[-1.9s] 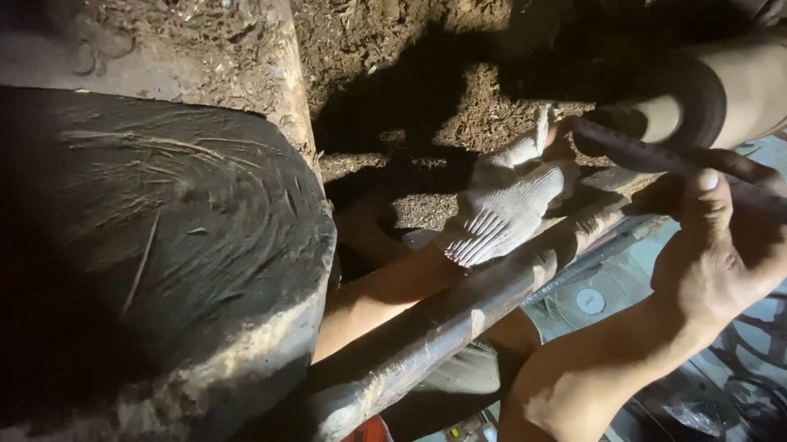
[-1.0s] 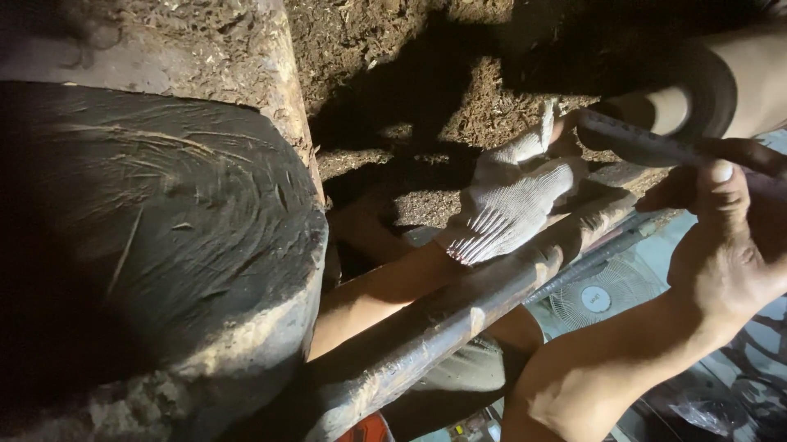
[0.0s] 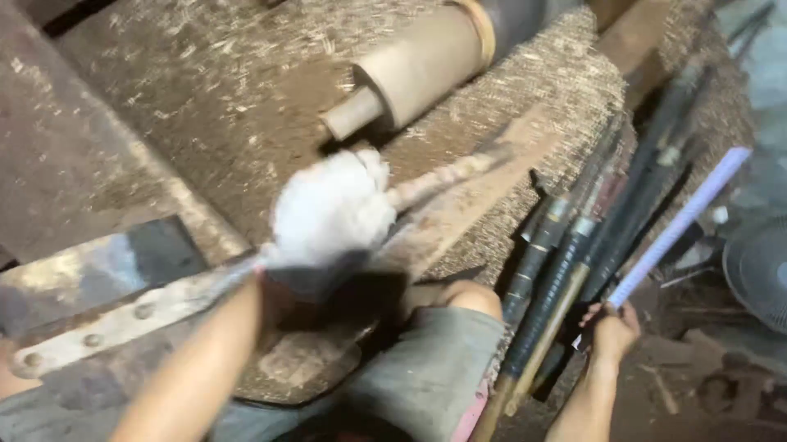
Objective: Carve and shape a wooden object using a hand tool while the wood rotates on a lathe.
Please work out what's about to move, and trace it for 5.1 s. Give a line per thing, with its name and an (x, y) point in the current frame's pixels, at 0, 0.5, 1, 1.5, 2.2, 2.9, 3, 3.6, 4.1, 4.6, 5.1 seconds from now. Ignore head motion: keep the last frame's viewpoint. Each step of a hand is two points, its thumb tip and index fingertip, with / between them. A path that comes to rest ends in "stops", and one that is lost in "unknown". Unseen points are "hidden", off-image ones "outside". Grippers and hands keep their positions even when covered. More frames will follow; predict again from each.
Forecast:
long pale metal ruler: (676, 230) (546, 225) (499, 181) stops
turning chisel with black taped handle and metal collar: (568, 262) (568, 262) (568, 262) (544, 237) (489, 308) (499, 278) (506, 265) (502, 249) (511, 242) (500, 253) (492, 249)
long tool rest bar with holes and notches: (271, 258) (479, 279) (479, 279) (349, 311) (274, 287) (262, 301) (222, 308) (266, 291) stops
left hand: (392, 204)/(374, 195) (243, 105)/(214, 100) (260, 98)/outside (238, 249)/(142, 139) (163, 323)/(71, 258) (332, 208)/(338, 156) (317, 196)/(316, 171) (324, 171)/(314, 168) (326, 188)/(312, 178) (325, 180)/(313, 171) (328, 188)/(316, 177)
right hand: (614, 300)/(613, 296) (531, 290)/(531, 279) (398, 295)/(431, 267) (436, 212)/(428, 205) (426, 329)/(414, 298) (471, 344)/(437, 268) (452, 352)/(423, 272) (436, 341)/(409, 269) (439, 332)/(411, 263) (421, 347)/(399, 273) (408, 336)/(410, 270)

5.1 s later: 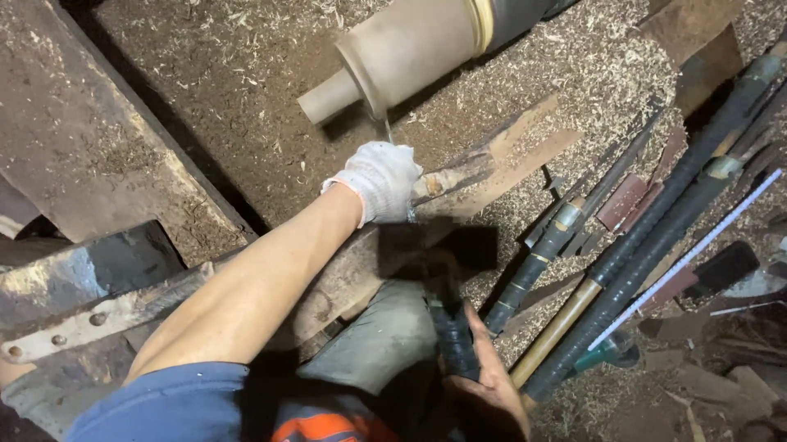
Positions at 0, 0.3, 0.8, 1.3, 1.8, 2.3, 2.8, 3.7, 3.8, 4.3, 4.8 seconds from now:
turning chisel with black taped handle and metal collar: (450, 325) (453, 319) (444, 324) (450, 328) (468, 320) (474, 322) (437, 326) (458, 320) (465, 320) (480, 318) (484, 312)
left hand: (401, 198)/(400, 186) (397, 202)/(400, 188) (418, 184)/(411, 174) (408, 197)/(412, 180) (406, 203)/(411, 184) (405, 203)/(412, 179) (414, 190)/(414, 174) (406, 202)/(409, 184) (409, 201)/(409, 181) (415, 205)/(413, 182) (409, 206)/(410, 176)
right hand: (450, 374)/(472, 311) (471, 358)/(469, 307) (433, 387)/(458, 310) (439, 381)/(463, 312) (464, 371)/(487, 305) (465, 365)/(464, 340) (425, 380)/(449, 310) (451, 377)/(471, 306) (458, 372)/(473, 308) (484, 361)/(481, 320) (493, 346)/(486, 348)

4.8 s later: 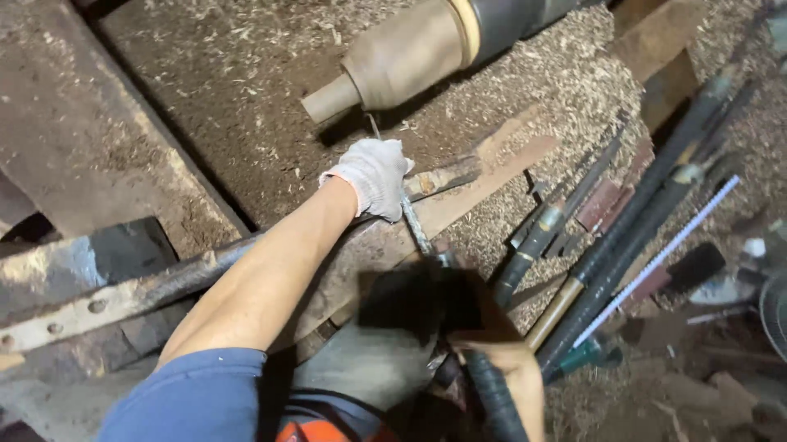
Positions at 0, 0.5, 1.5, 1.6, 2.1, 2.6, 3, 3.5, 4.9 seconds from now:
turning chisel with black taped handle and metal collar: (462, 313) (409, 332) (452, 316) (457, 312) (474, 312) (439, 331) (418, 330) (442, 324) (442, 324)
left hand: (391, 208)/(393, 180) (391, 214)/(396, 188) (398, 213)/(404, 181) (402, 213)/(407, 182) (402, 205)/(411, 168) (395, 206)/(395, 194) (392, 212)/(394, 197) (401, 205)/(402, 194) (415, 208)/(417, 186)
right hand: (471, 348)/(465, 351) (397, 359)/(394, 353) (444, 354)/(445, 352) (449, 352)/(451, 355) (468, 350)/(471, 353) (427, 367)/(428, 353) (403, 377)/(410, 346) (433, 370)/(436, 339) (428, 373)/(448, 306)

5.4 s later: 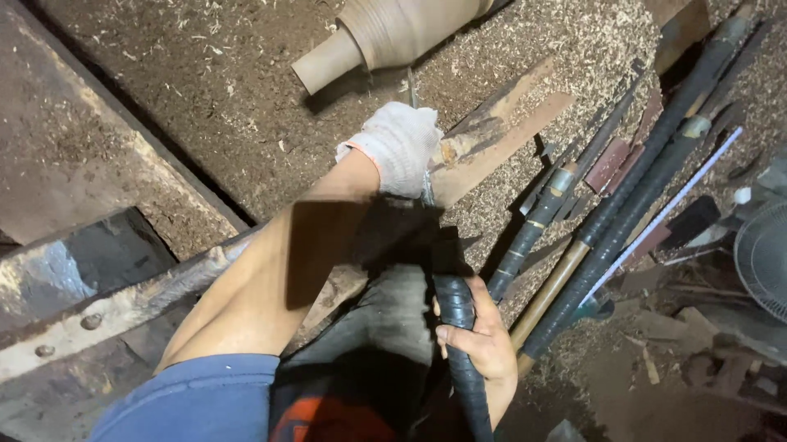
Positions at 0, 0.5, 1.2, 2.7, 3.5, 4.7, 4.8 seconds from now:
turning chisel with black taped handle and metal collar: (451, 289) (464, 283) (485, 269) (452, 293) stops
left hand: (415, 172)/(417, 152) (421, 168)/(419, 146) (425, 167)/(417, 149) (418, 142)/(411, 139) (403, 177)/(399, 159) (418, 169)/(409, 144) (428, 166)/(416, 142)
right hand: (438, 334)/(449, 282) (456, 327)/(460, 276) (481, 308)/(475, 281) (444, 339)/(452, 270) (447, 337)/(451, 293) (444, 329)/(447, 304) (438, 335)/(437, 316)

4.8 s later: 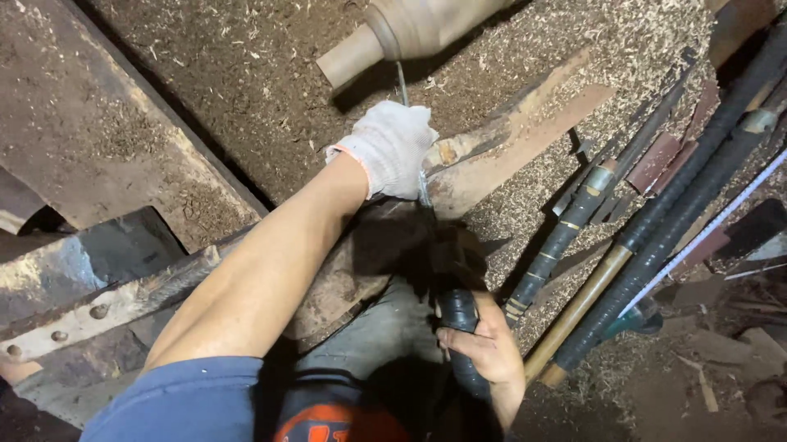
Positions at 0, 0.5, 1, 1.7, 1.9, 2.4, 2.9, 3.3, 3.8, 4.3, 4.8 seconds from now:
turning chisel with black taped handle and metal collar: (454, 300) (460, 291) (468, 288) (445, 301) (451, 301) (470, 293) (491, 277) (501, 267) (500, 282) (479, 306) (530, 351)
left hand: (430, 164)/(419, 140) (408, 168)/(410, 147) (412, 168)/(412, 145) (427, 160)/(422, 143) (435, 146)/(423, 138) (419, 154)/(415, 144) (426, 159)/(423, 144) (428, 165)/(427, 146) (434, 165)/(432, 147) (447, 153)/(444, 145) (381, 39)/(369, 12)
right hand: (438, 339)/(439, 320) (448, 328)/(450, 321) (455, 316)/(456, 315) (431, 347)/(448, 285) (436, 349)/(454, 278) (463, 337)/(470, 267) (490, 321)/(488, 255) (504, 309)/(504, 248) (500, 321)/(498, 254) (467, 346)/(487, 273) (538, 391)/(542, 325)

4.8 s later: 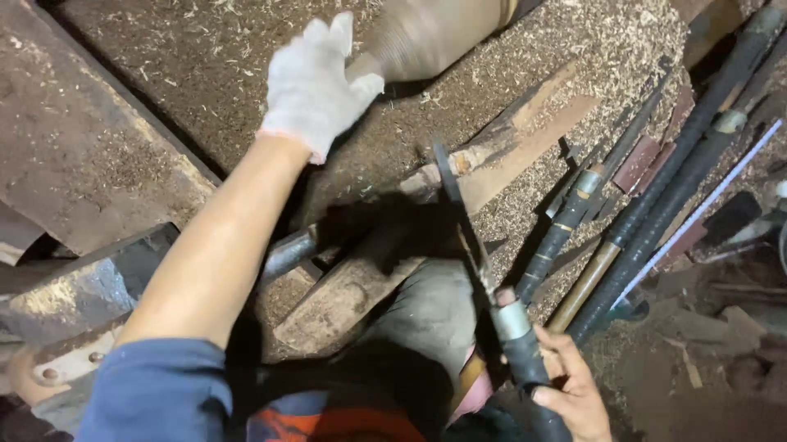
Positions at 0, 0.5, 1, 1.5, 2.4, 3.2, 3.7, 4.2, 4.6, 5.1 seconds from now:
turning chisel with black taped handle and metal collar: (521, 352) (514, 337) (516, 321) (508, 328) (489, 331) (475, 333) (503, 320) (500, 326) (474, 334) (477, 351)
left hand: (369, 70)/(355, 45) (369, 108)/(339, 43) (443, 176)/(447, 170) (438, 167)/(445, 162) (443, 173)/(439, 159) (439, 175)/(441, 168) (437, 177)/(437, 168) (447, 182)/(442, 172) (446, 188)/(450, 172) (449, 185)/(460, 162)
right hand: (532, 390)/(531, 327) (530, 374)/(523, 311) (523, 368)/(513, 281) (525, 376)/(509, 286) (495, 374)/(495, 295) (471, 383)/(486, 297) (511, 369)/(509, 281) (503, 376)/(503, 287) (468, 385)/(484, 300) (471, 403)/(487, 317)

